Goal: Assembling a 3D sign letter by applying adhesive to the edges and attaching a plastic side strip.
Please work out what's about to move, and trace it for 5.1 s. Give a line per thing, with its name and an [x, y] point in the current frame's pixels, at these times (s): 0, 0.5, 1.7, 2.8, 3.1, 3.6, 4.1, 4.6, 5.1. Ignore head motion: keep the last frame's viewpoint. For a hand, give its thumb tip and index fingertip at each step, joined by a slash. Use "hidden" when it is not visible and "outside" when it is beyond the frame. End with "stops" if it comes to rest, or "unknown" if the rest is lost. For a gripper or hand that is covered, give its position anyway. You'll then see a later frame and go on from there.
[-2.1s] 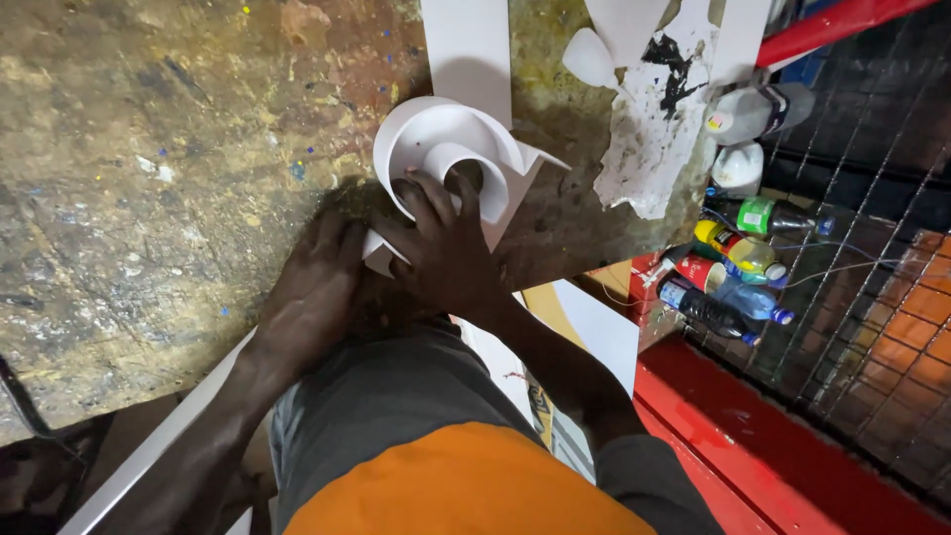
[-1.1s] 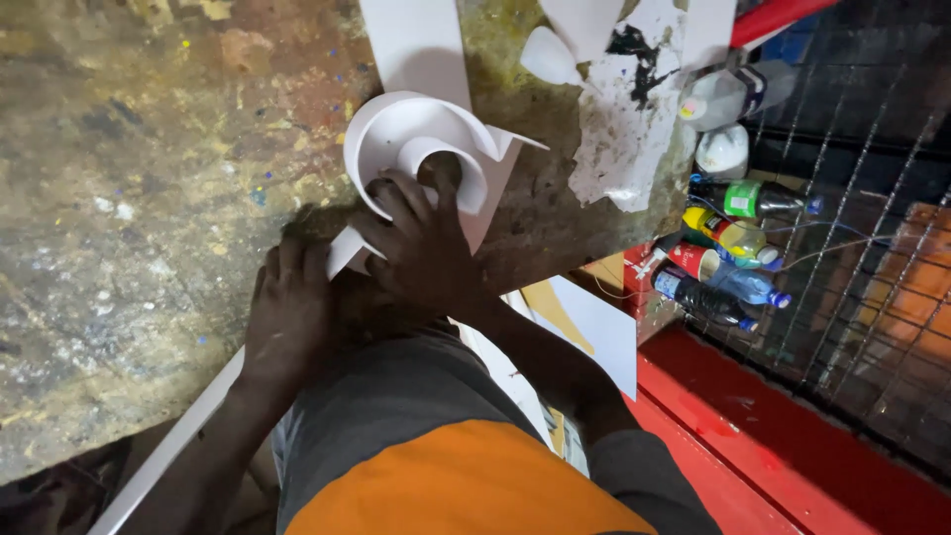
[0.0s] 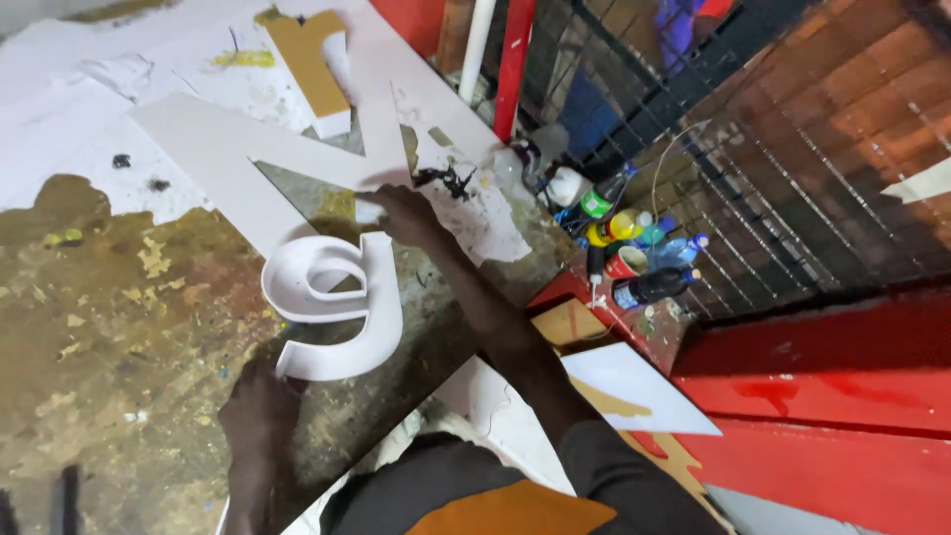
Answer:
long white plastic strip: [224, 517] outside outside outside outside outside outside outside outside
small white glue bottle: [367, 210] [377, 189] [321, 392] [320, 399] [322, 399] [322, 401] [362, 363] [257, 318] [195, 332]
left hand: [298, 372]/[265, 348] [301, 373]/[272, 351] [283, 380]/[272, 367] [280, 357]/[281, 390] [276, 354]/[271, 396] [275, 352]/[266, 397] [278, 356]/[275, 392] [278, 358]/[285, 372] [278, 355]/[285, 359]
right hand: [381, 218]/[356, 194] [379, 202]/[369, 173] [315, 392]/[317, 388] [316, 399]/[318, 398] [317, 401]/[320, 397] [318, 405]/[318, 398] [340, 371]/[359, 351] [246, 336]/[244, 303] [232, 323]/[196, 307]

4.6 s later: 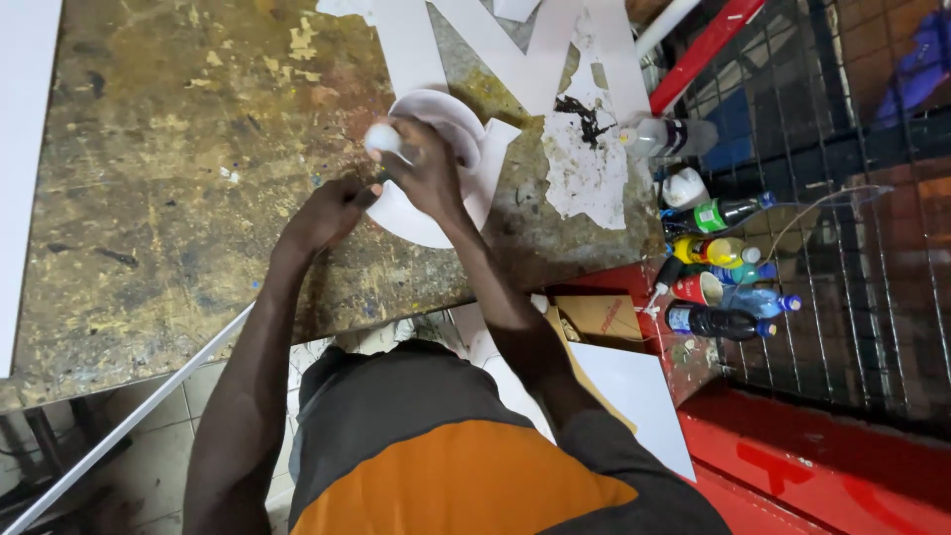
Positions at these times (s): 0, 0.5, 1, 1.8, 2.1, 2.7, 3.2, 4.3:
white 3D letter g: [458, 166] [452, 160] [453, 154] [436, 138] [431, 125] [435, 138] [449, 149] [446, 154]
long white plastic strip: [175, 379] [183, 366] [205, 335] [184, 309] [180, 278] [279, 267] [186, 369] [294, 274]
small white glue bottle: [382, 141] [317, 127] stops
left hand: [380, 190]/[373, 208] [385, 185]/[380, 196] [385, 187]/[369, 207] [358, 189]/[374, 189] [369, 187]/[380, 174] [370, 193]/[385, 192] [384, 175]/[390, 181] [395, 188]/[388, 185]
right hand: [365, 153]/[377, 121] [356, 135]/[338, 99] [402, 186]/[388, 176] [400, 177]/[390, 176] [409, 168]/[401, 159] [414, 173]/[401, 170] [422, 175]/[407, 171] [414, 181]/[395, 168]

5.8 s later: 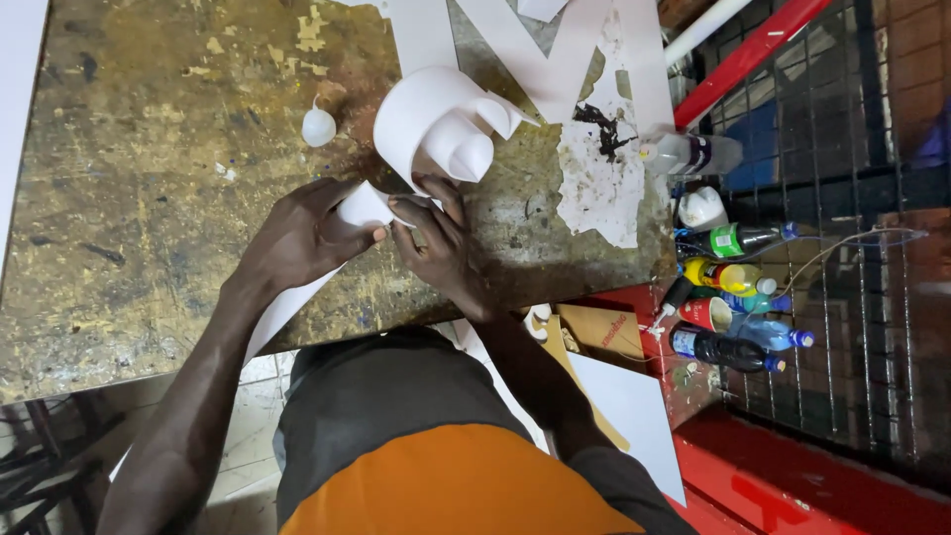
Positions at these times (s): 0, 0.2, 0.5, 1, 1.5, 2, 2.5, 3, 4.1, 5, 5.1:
white 3D letter g: [443, 152] [454, 154] [463, 177] [438, 204] [441, 209] [440, 209] [437, 205] [436, 200] [440, 195] [454, 182] [457, 177]
long white plastic strip: [270, 321] [276, 316] [127, 431] [164, 314] [169, 317] [172, 317] [176, 312] [189, 302] [212, 295] [237, 282] [238, 274]
left hand: [382, 238]/[368, 186] [381, 234]/[377, 196] [383, 237]/[395, 196] [353, 225]/[366, 209] [346, 230]/[369, 200] [345, 232]/[373, 199] [353, 231]/[365, 209] [351, 225]/[361, 204] [347, 225]/[368, 197] [346, 224]/[372, 181] [342, 226]/[374, 181]
right hand: [397, 210]/[391, 206] [406, 209]/[394, 199] [411, 210]/[410, 181] [458, 181]/[456, 164] [434, 152]/[416, 149] [432, 160]/[418, 154] [418, 185]/[398, 153] [448, 187]/[437, 166] [509, 236]/[500, 219] [491, 249]/[494, 229] [487, 246]/[482, 214]

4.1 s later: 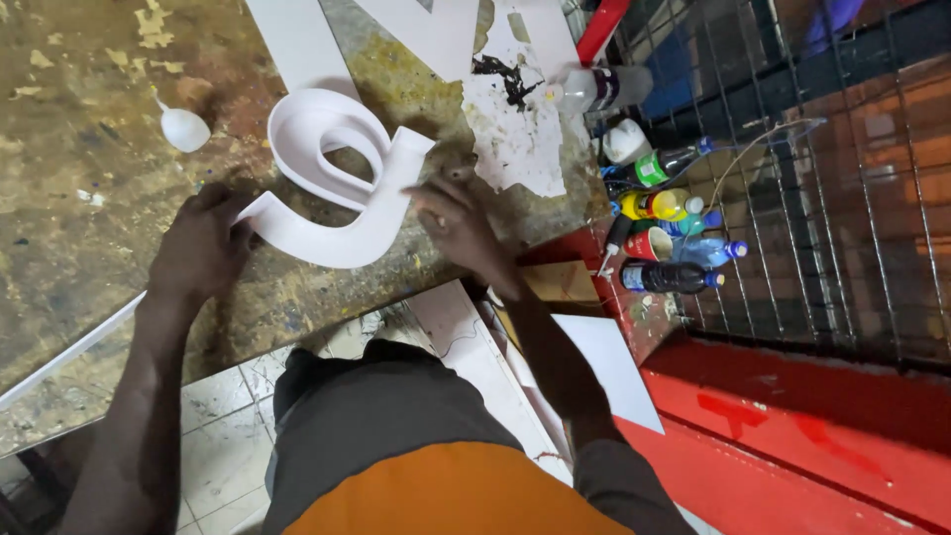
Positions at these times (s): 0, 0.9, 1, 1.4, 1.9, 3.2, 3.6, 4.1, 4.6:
white 3D letter g: [339, 178] [343, 160] [342, 153] [341, 126] [333, 139] [345, 143] [347, 143] [344, 142] [351, 146]
long white plastic strip: [97, 331] [111, 311] [111, 302] [117, 302] [111, 313] [106, 345] [106, 351] [113, 353] [139, 355]
left hand: [241, 228]/[260, 194] [233, 226]/[252, 175] [229, 229]/[254, 174] [246, 206]/[252, 163] [228, 209]/[247, 164] [244, 231]/[262, 168] [235, 222]/[257, 169] [238, 219]/[257, 173] [252, 238]/[269, 189]
right hand: [420, 207]/[403, 190] [398, 222]/[398, 202] [385, 219]/[375, 187] [291, 194]/[295, 122] [396, 203]/[389, 187] [336, 177]/[334, 164] [335, 196]/[339, 169] [412, 172]/[396, 182] [347, 232]/[334, 156]

